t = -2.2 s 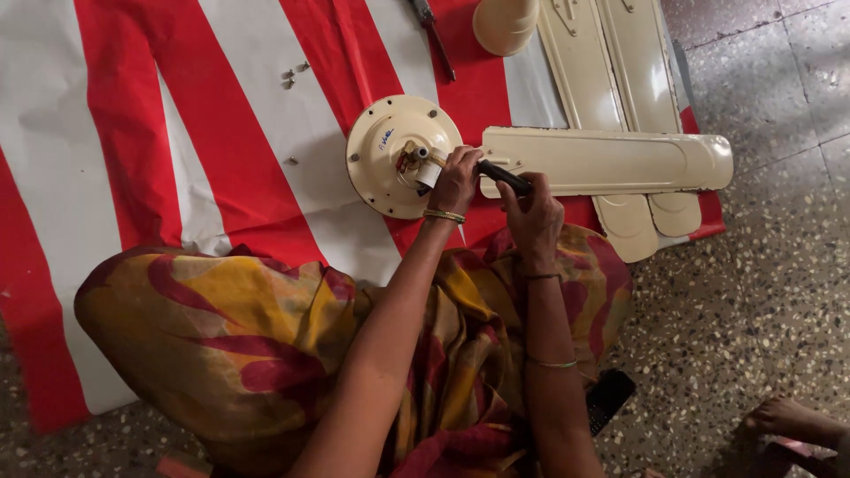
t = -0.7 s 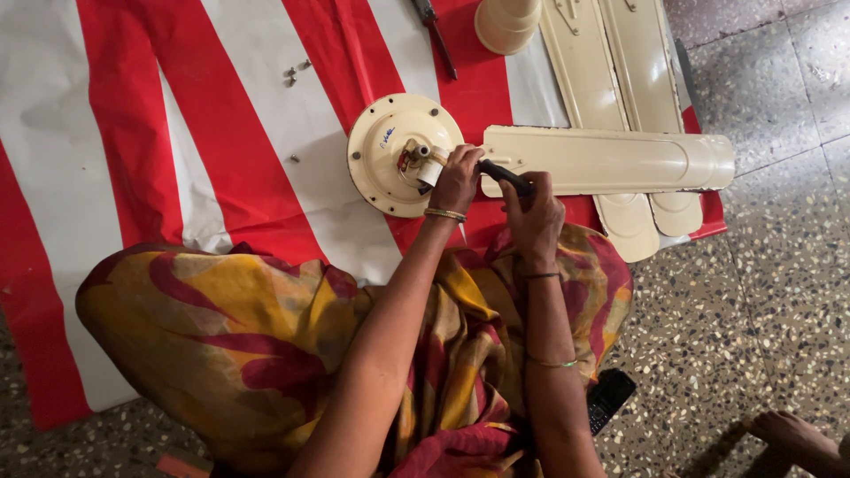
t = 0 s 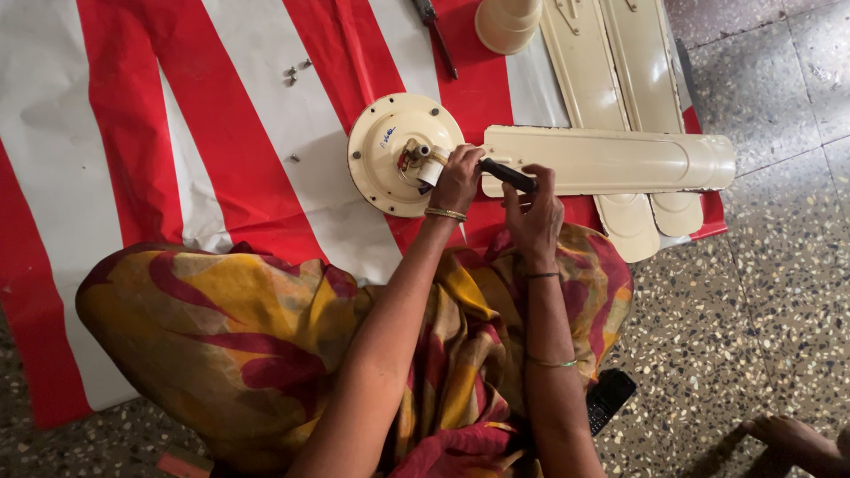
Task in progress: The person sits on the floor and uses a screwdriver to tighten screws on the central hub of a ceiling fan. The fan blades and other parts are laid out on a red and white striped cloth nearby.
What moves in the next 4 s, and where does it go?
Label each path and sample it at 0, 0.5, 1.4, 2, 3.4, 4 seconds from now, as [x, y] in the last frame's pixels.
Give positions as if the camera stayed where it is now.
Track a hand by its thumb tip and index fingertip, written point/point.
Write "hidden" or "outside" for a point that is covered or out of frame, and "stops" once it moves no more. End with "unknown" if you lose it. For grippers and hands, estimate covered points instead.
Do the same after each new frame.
black-handled screwdriver: [505, 174] [502, 174] [502, 173] [530, 176] [470, 224] [466, 226]
left hand: [480, 166]/[482, 150] [478, 163]/[481, 149] [478, 165]/[481, 149] [483, 201]/[489, 164] [358, 142]/[369, 151] [358, 157]/[365, 167]
right hand: [505, 184]/[527, 171] [508, 180]/[525, 177] [506, 182]/[524, 174] [547, 179]/[560, 166] [462, 192]/[454, 203] [463, 189]/[455, 210]

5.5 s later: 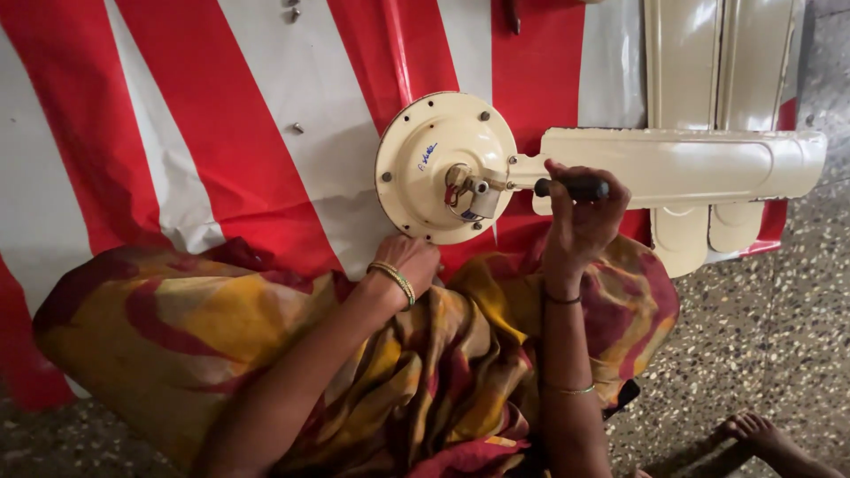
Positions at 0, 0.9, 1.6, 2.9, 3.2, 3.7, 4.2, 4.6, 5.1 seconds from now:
black-handled screwdriver: [563, 189] [571, 193] [598, 206] [580, 219] [576, 207] [576, 213] [574, 215] [572, 211] [568, 207]
left hand: [424, 262]/[422, 266] [478, 256]/[486, 246] [538, 189]/[541, 168] [532, 181]/[537, 165] [530, 179]/[533, 162] stops
right hand: [556, 183]/[591, 171] [554, 189]/[618, 166] [579, 209]/[632, 179] [569, 224]/[623, 191] [566, 217]/[617, 187] [570, 222]/[612, 194] [562, 221]/[610, 194] [562, 220]/[615, 191] [551, 209]/[595, 188]

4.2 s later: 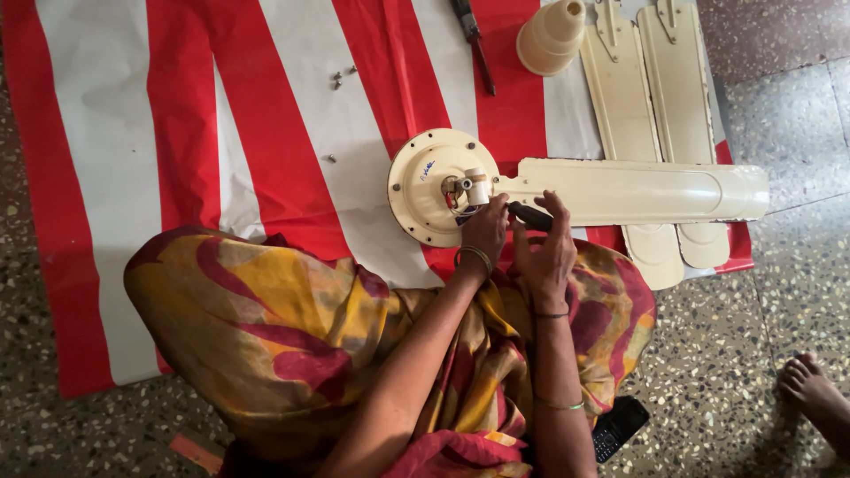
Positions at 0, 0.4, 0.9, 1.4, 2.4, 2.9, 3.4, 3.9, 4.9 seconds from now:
right hand: [520, 221]/[548, 194] [521, 222]/[551, 192] [513, 217]/[540, 195] [516, 214]/[550, 190] [504, 218]/[520, 202] [507, 219]/[522, 200] [507, 221]/[522, 209] [512, 223]/[530, 209] [515, 221]/[532, 210]

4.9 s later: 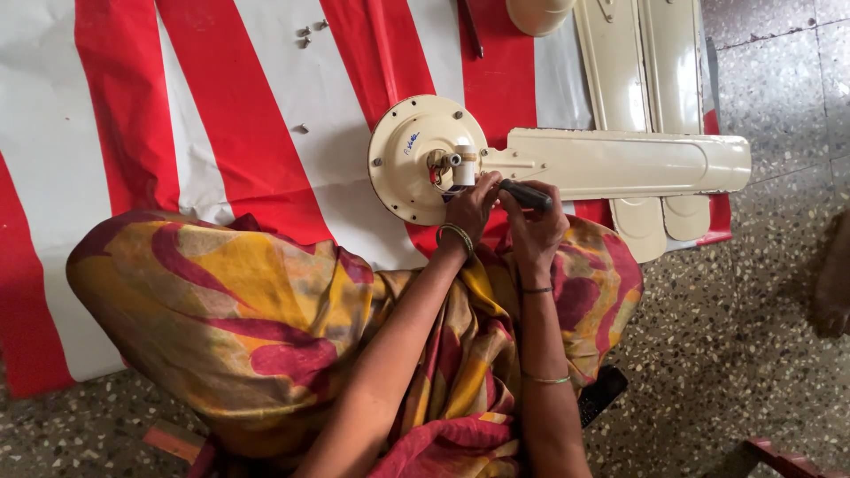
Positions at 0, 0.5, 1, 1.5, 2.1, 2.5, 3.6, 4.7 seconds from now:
black-handled screwdriver: [522, 194] [519, 193] [518, 196] [528, 183] [519, 170] [521, 160] [535, 151] [519, 170]
left hand: [497, 187]/[498, 177] [496, 189]/[498, 176] [496, 196]/[497, 174] [490, 191]/[492, 168] [489, 199]/[500, 189] [488, 200]/[499, 193] [498, 183]/[490, 144] [491, 156]/[491, 138]
right hand: [505, 192]/[523, 179] [504, 196]/[531, 174] [503, 195]/[546, 168] [520, 188]/[545, 177] [511, 176]/[532, 161] [512, 163]/[537, 145] [520, 156]/[564, 124] [509, 166]/[531, 151]

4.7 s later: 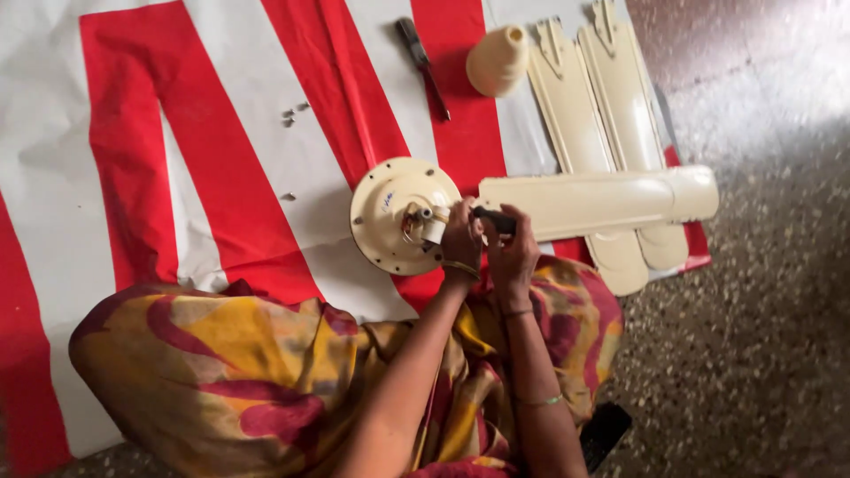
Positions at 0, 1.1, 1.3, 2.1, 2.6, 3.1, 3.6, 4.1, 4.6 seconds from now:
black-handled screwdriver: [493, 218] [506, 220] [503, 220] [510, 215] [510, 213] [509, 215] [504, 216] stops
left hand: [470, 207]/[469, 192] [468, 262]/[471, 260] [466, 262]/[470, 260] [484, 221]/[486, 202] [479, 223]/[483, 204] stops
right hand: [483, 215]/[501, 200] [501, 214]/[525, 202] [497, 216]/[520, 203] [498, 215]/[522, 189] [502, 217]/[525, 195] [502, 222]/[524, 207] [498, 226]/[521, 201] [503, 226]/[524, 200] [500, 225]/[513, 200]

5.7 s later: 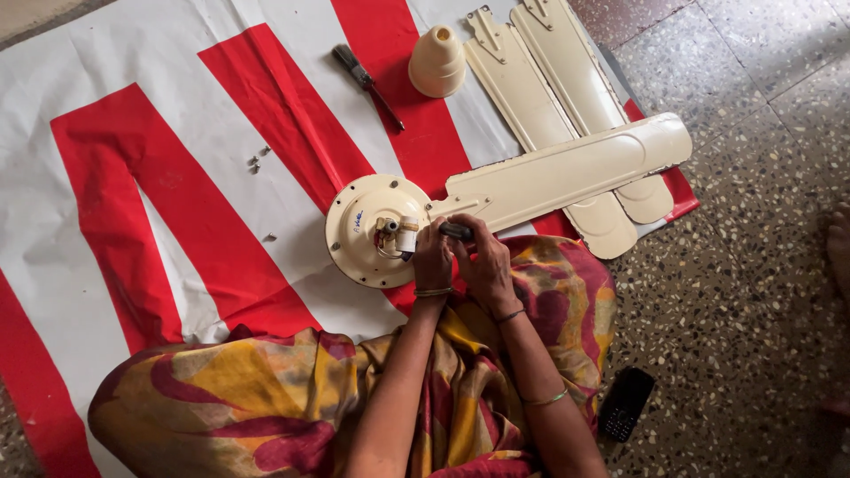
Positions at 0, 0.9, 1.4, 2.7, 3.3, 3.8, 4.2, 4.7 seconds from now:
black-handled screwdriver: [453, 230] [454, 218] [458, 211] [452, 218] [455, 223] [454, 223] [460, 216] [454, 212]
left hand: [445, 234]/[442, 215] [441, 231]/[433, 217] [443, 233]/[429, 208] [447, 227]/[440, 203] [447, 228]/[441, 204] [447, 227]/[443, 203] [443, 229]/[423, 199] [444, 227]/[435, 201]
right hand: [452, 239]/[458, 216] [452, 226]/[462, 208] [450, 216]/[473, 190] [452, 229]/[461, 202] [451, 236]/[466, 206] [454, 232]/[463, 212] [461, 226]/[468, 205] [450, 222]/[465, 197]

